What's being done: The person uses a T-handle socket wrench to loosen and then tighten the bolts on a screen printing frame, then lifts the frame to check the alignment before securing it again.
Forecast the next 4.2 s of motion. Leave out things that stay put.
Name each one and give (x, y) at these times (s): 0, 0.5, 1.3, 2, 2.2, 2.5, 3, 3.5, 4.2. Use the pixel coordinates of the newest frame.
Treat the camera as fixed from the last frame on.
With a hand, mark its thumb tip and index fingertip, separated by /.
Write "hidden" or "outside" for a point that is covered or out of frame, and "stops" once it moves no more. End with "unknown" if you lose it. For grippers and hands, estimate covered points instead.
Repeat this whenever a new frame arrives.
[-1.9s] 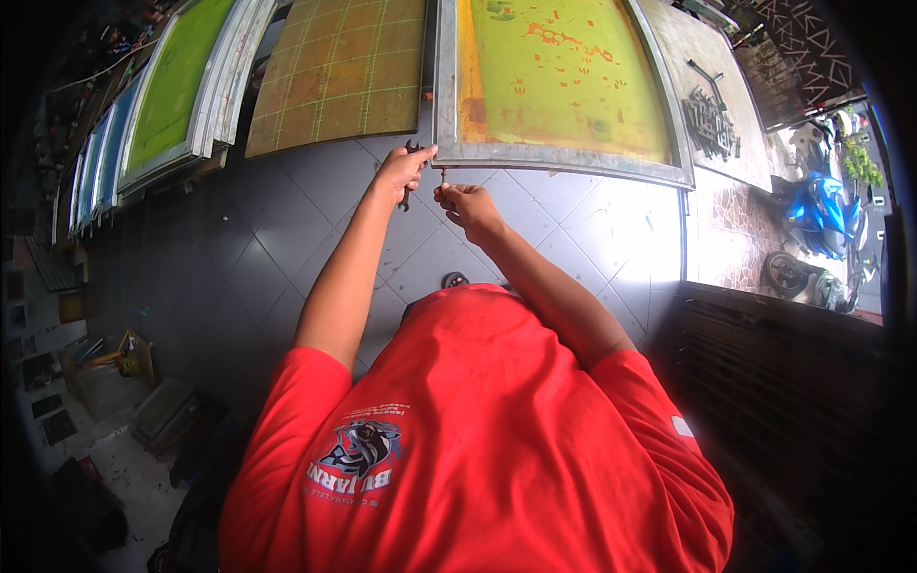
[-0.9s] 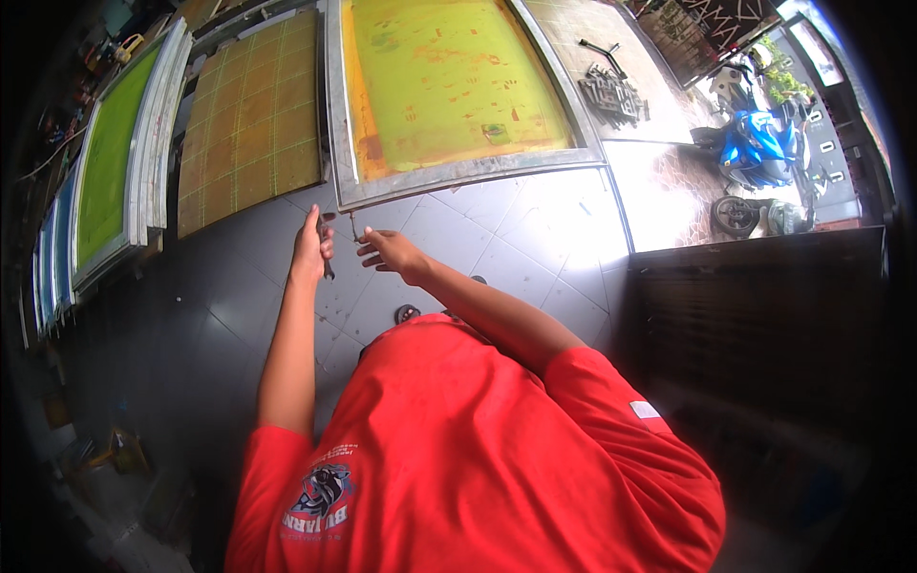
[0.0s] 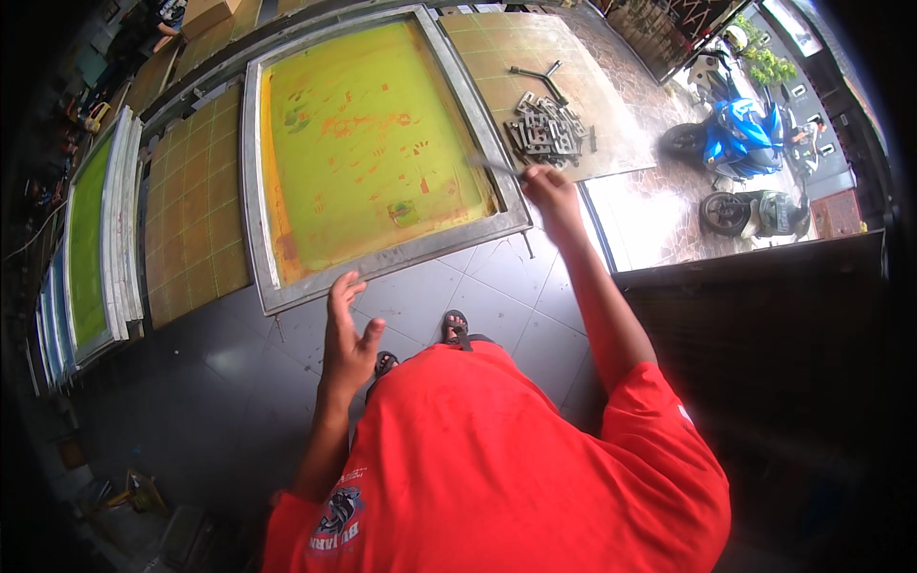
Y-shaped socket wrench: (546, 77) (546, 77) (562, 52) (380, 337) (361, 362) (336, 370) (326, 372) stops
small open-end spanner: (500, 168) (558, 116) hidden hidden hidden hidden hidden hidden hidden
left hand: (386, 323)/(353, 275) (351, 369)/(338, 356) (351, 398)/(341, 395) (260, 308)/(266, 302) (267, 307)/(274, 298) (270, 321)/(279, 312) (267, 323)/(275, 313) (275, 298)/(285, 297) (302, 337)/(308, 345)
right hand: (528, 175)/(523, 175) (565, 111)/(568, 115) (565, 60)/(564, 61) (363, 333)/(358, 328) (343, 356)/(340, 350) (326, 362)/(323, 356) (321, 361)/(314, 365) (318, 355)/(306, 342) (313, 369)/(316, 343)

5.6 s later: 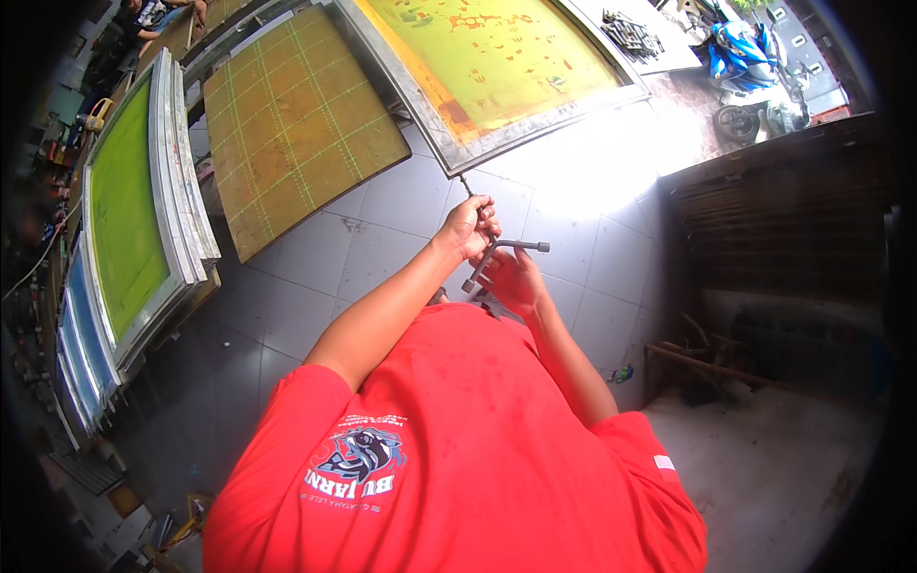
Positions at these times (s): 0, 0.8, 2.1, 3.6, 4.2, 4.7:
right hand: (520, 244)/(487, 251) (486, 252)/(502, 256) (519, 243)/(502, 250) (513, 250)/(518, 238) (499, 251)/(490, 256) (528, 234)/(535, 233)

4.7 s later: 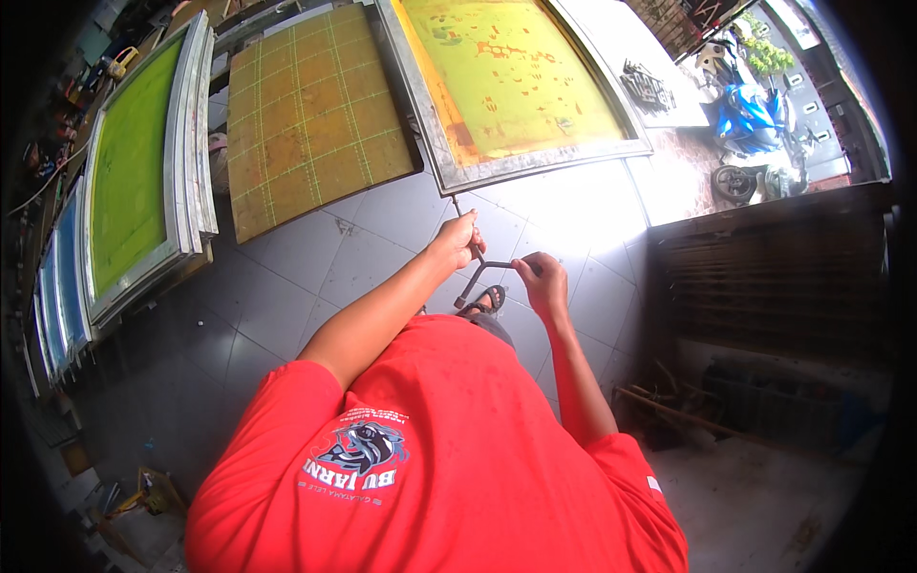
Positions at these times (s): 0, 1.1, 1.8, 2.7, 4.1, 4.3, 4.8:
Y-shaped socket wrench: (483, 264) (482, 273) (473, 271) (471, 266) (463, 260) (471, 267) (485, 262)
right hand: (514, 263)/(520, 263) (500, 270)/(481, 268) (466, 299)/(456, 287) (458, 309)/(440, 285) (469, 284)/(461, 269) (487, 282)/(488, 264) (503, 284)/(506, 274)

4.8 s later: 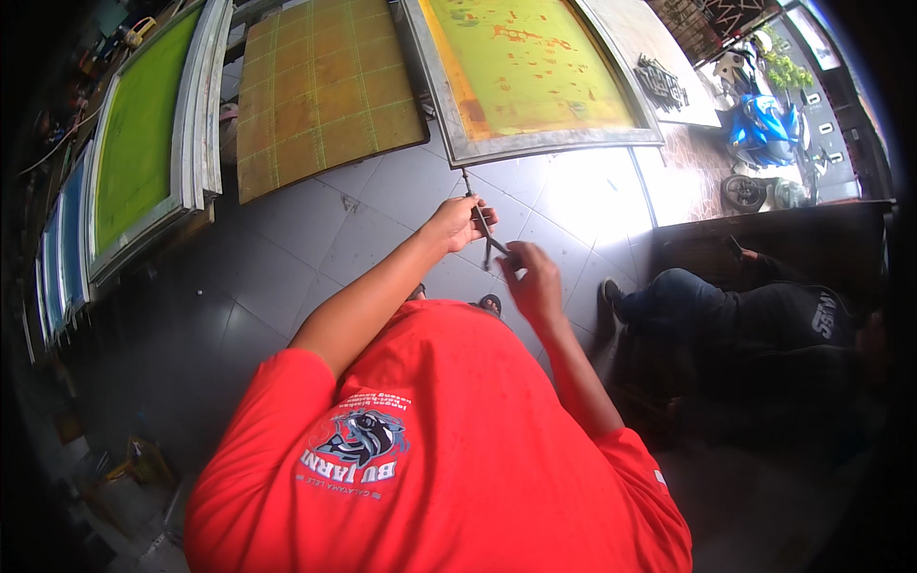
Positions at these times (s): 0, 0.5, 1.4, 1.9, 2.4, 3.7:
Y-shaped socket wrench: (489, 238) (475, 243) (476, 240) (479, 237) (442, 238) hidden
left hand: (476, 191)/(484, 204) (472, 186)/(478, 201) (463, 190)/(469, 196) (469, 180)/(481, 190) (455, 227)/(449, 236) (337, 359)/(340, 371)
right hand: (505, 259)/(509, 250) (517, 249)/(502, 263) (499, 253)/(501, 243) (510, 196)/(498, 201) (472, 181)/(462, 187) (467, 198)/(462, 206)

